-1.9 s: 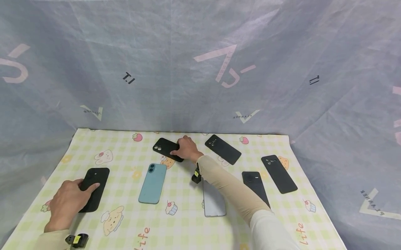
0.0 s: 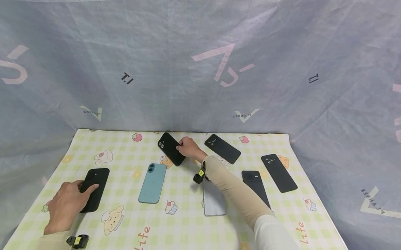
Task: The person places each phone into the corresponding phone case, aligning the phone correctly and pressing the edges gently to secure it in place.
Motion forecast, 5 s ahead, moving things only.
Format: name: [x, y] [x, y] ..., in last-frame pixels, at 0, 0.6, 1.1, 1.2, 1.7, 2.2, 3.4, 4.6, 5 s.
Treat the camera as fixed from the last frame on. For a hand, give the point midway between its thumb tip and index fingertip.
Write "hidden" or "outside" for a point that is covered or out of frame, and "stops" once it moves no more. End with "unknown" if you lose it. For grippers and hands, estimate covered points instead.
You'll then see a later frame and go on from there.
black phone case: [172, 149] [173, 152] [174, 158] [175, 159] [177, 163] [181, 165] [182, 165] stops
left hand: [88, 184] [87, 185] [113, 181] [120, 181] [138, 180] [149, 179] [152, 181] [143, 176] [139, 180]
right hand: [180, 147] [182, 151] [182, 158] [182, 159] [183, 164] [186, 166] [188, 165] stops

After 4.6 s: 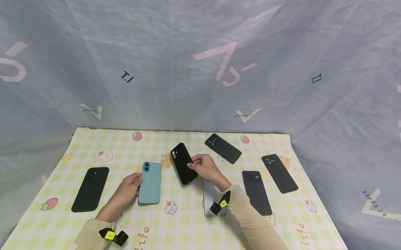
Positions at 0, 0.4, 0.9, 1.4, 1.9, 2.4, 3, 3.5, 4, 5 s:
black phone case: [184, 164] [185, 164] [186, 165] [186, 161] [180, 160] [172, 165] [167, 169] [166, 170] [165, 169] [162, 171]
teal phone: [150, 183] [147, 184] [143, 181] [147, 176] [155, 174] [156, 174] [154, 175] [152, 175] [152, 175] [162, 172]
left hand: [143, 176] [139, 179] [134, 176] [139, 168] [146, 166] [149, 165] stops
right hand: [189, 165] [190, 165] [192, 166] [192, 162] [185, 162] [177, 167] [172, 171] [171, 175] [171, 173] [168, 175]

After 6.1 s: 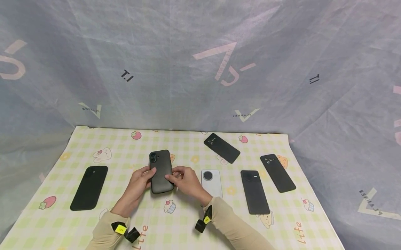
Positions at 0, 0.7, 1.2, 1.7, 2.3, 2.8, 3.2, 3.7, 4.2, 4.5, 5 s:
black phone case: [161, 171] [160, 167] [160, 168] [157, 174] [156, 191] [156, 191] [156, 192] [156, 191] [156, 189] [155, 184] [154, 182]
teal phone: [161, 172] [160, 168] [160, 169] [157, 175] [156, 191] [156, 191] [156, 192] [156, 191] [156, 189] [155, 184] [154, 182]
left hand: [156, 167] [153, 163] [153, 165] [141, 163] [145, 168] [148, 172] [147, 173] [147, 173] [146, 171] [143, 170] [140, 170]
right hand: [167, 176] [164, 178] [165, 177] [166, 183] [168, 194] [168, 194] [167, 194] [167, 194] [169, 192] [169, 185] [170, 183]

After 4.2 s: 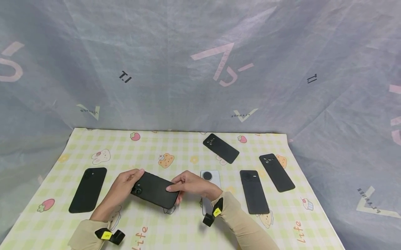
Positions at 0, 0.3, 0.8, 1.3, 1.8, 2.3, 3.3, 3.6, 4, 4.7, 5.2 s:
black phone case: [155, 190] [154, 185] [153, 183] [153, 183] [155, 179] [157, 176] [157, 176] [157, 174] stops
teal phone: [155, 190] [154, 185] [153, 183] [153, 183] [155, 179] [157, 176] [157, 176] [157, 174] stops
left hand: [145, 172] [142, 171] [139, 171] [140, 169] [139, 167] [137, 170] [138, 173] [137, 172] [136, 171] [137, 173] [136, 174]
right hand: [168, 193] [168, 186] [169, 183] [169, 181] [170, 179] [172, 176] [172, 174] [172, 173] [170, 179] [172, 182] [171, 183]

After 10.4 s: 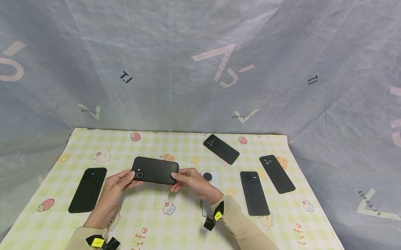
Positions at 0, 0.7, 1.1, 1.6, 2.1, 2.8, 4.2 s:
right hand: [170, 179] [169, 182] [169, 183] [169, 183] [169, 182] [169, 183] [166, 188]

